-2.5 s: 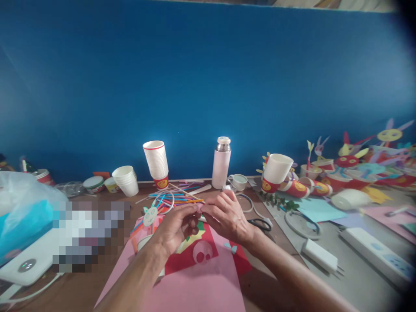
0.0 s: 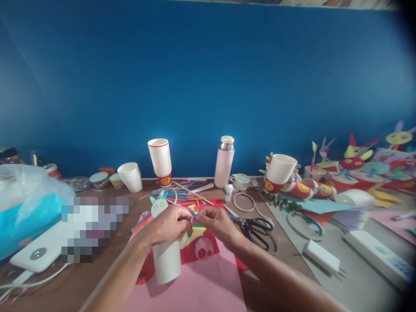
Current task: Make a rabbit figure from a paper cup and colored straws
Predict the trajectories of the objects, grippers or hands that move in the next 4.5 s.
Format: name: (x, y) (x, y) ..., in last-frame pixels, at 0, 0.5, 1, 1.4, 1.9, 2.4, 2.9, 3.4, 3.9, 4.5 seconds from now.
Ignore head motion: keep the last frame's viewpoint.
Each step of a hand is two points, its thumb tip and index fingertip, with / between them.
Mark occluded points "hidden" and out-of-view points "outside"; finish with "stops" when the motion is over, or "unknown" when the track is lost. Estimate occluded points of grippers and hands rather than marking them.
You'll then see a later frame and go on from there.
left hand: (189, 224)/(190, 233) (186, 226)/(191, 234) (194, 223)/(192, 233) (196, 223)/(197, 224) (197, 221)/(200, 217) (195, 222)/(192, 231) (194, 223)/(192, 231) (195, 222)/(192, 229) (196, 215)/(190, 225) (199, 216)/(188, 228)
right hand: (195, 218)/(198, 223) (197, 219)/(200, 225) (196, 218)/(199, 221) (197, 213)/(198, 225) (196, 219)/(198, 226) (198, 219)/(199, 224) (198, 216)/(201, 223) (197, 216)/(200, 222) (225, 187)/(221, 191) (220, 206)/(218, 211)

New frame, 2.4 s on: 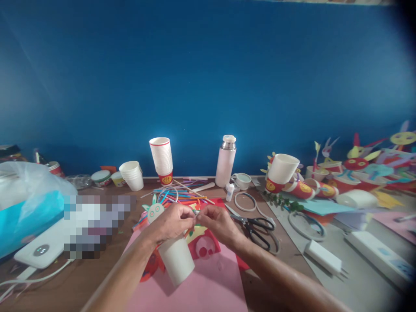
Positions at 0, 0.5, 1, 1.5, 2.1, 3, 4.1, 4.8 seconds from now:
white paper cup rabbit with green face and straws: (176, 259) (178, 258) (177, 257) (175, 252) (176, 253) (175, 261) (130, 233) (125, 225)
small pink paper circle: (197, 218) (197, 217) (197, 217) (195, 213) (196, 215) (199, 219) (156, 191) (151, 186)
left hand: (197, 221)/(193, 230) (195, 222)/(194, 230) (196, 221)/(194, 228) (197, 214)/(192, 224) (200, 215)/(189, 227) (202, 219)/(192, 232) (158, 192)/(151, 205) (152, 187)/(147, 198)
right hand: (199, 218)/(200, 222) (199, 215)/(203, 222) (199, 215)/(201, 221) (226, 186)/(222, 190) (222, 206)/(219, 210) (211, 217)/(214, 219) (196, 206)/(197, 212) (202, 223)/(202, 228)

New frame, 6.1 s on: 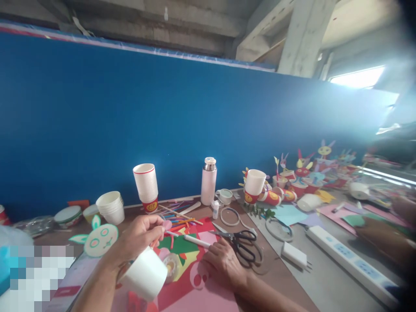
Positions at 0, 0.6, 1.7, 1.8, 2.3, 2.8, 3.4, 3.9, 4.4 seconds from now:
white paper cup rabbit with green face and straws: (145, 273) (160, 274) (114, 271) (114, 266) (87, 270) (90, 269) (98, 266) (99, 268) (78, 282)
small pink paper circle: (167, 224) (182, 230) (136, 217) (134, 215) (106, 216) (106, 216) (114, 216) (116, 216) (94, 221)
left hand: (168, 227)/(163, 237) (183, 233)/(178, 241) (138, 218)/(134, 230) (135, 217)/(132, 229) (108, 217)/(107, 229) (108, 217)/(108, 223) (116, 217)/(115, 224) (116, 220)/(116, 224) (96, 224)/(97, 230)
right hand: (206, 260)/(209, 265) (204, 260)/(210, 263) (205, 258)/(207, 266) (202, 255)/(204, 262) (176, 233)/(176, 233) (181, 240)/(182, 241) (195, 219)/(193, 222) (194, 223)/(192, 225) (196, 219)/(195, 225)

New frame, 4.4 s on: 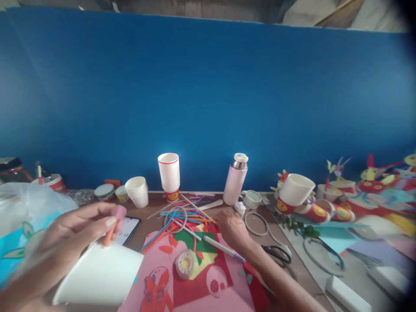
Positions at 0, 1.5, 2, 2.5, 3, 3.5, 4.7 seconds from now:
white paper cup rabbit with green face and straws: (101, 276) (202, 305) (217, 309) (221, 310) (213, 307) outside outside
small pink paper circle: (119, 211) hidden hidden (240, 264) (238, 267) (249, 291) (253, 288)
white marker pen with purple end: (224, 249) (226, 250) (241, 236) (236, 239) (233, 249) (251, 253) (256, 252)
purple marker cap: (240, 258) hidden (247, 258) (240, 269) (232, 281) hidden hidden
left hand: (120, 215)/(121, 220) (230, 280)/(230, 282) (232, 265)/(234, 271) (237, 270)/(240, 275) (230, 271)/(232, 277) (239, 293)/(245, 298) (243, 293)/(247, 295)
right hand: (219, 219)/(217, 224) (245, 256)/(244, 259) (247, 258)/(245, 264) (232, 268)/(234, 263) (241, 273)/(235, 255) (244, 261)/(242, 270) (250, 253)/(245, 261)

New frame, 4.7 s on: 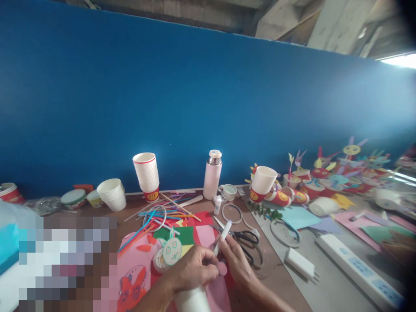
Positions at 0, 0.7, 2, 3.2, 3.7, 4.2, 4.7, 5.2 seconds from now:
white paper cup rabbit with green face and straws: (192, 301) (192, 301) (185, 295) (186, 292) (187, 285) (184, 286) (188, 287) (189, 288)
small pink paper circle: (222, 269) (219, 267) (213, 259) (201, 252) (198, 246) (201, 242) (204, 245) (205, 246)
white marker pen with purple end: (223, 237) (218, 237) (219, 250) (223, 230) (225, 229) (234, 238) (229, 257) (226, 259)
left hand: (213, 275)/(217, 276) (218, 270)/(215, 273) (204, 266)/(210, 268) (200, 254)/(202, 256) (198, 243)/(199, 249) (197, 245)/(200, 251) (198, 249)/(200, 256) (199, 249)/(202, 255)
right hand: (220, 239)/(217, 247) (228, 231)/(232, 211) (218, 241)/(216, 245) (228, 237)/(220, 229) (233, 226)/(222, 227) (222, 240)/(213, 240) (215, 251)/(213, 255) (214, 254)/(212, 255)

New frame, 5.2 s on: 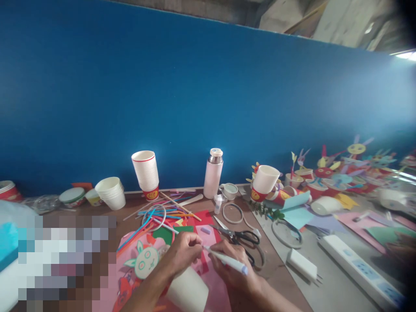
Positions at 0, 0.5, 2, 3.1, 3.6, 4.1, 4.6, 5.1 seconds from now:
white paper cup rabbit with green face and straws: (188, 290) (186, 290) (186, 291) (183, 290) (184, 290) (186, 288) (187, 292) (193, 280)
white marker pen with purple end: (227, 260) (229, 257) (229, 261) (232, 257) (229, 253) (225, 250) (226, 251) (229, 243)
left hand: (199, 250)/(202, 256) (197, 249)/(201, 256) (197, 251)/(199, 257) (194, 249)/(197, 257) (197, 249)/(200, 255) (203, 246)/(203, 254) (207, 251)/(212, 233) (194, 233)/(197, 224)

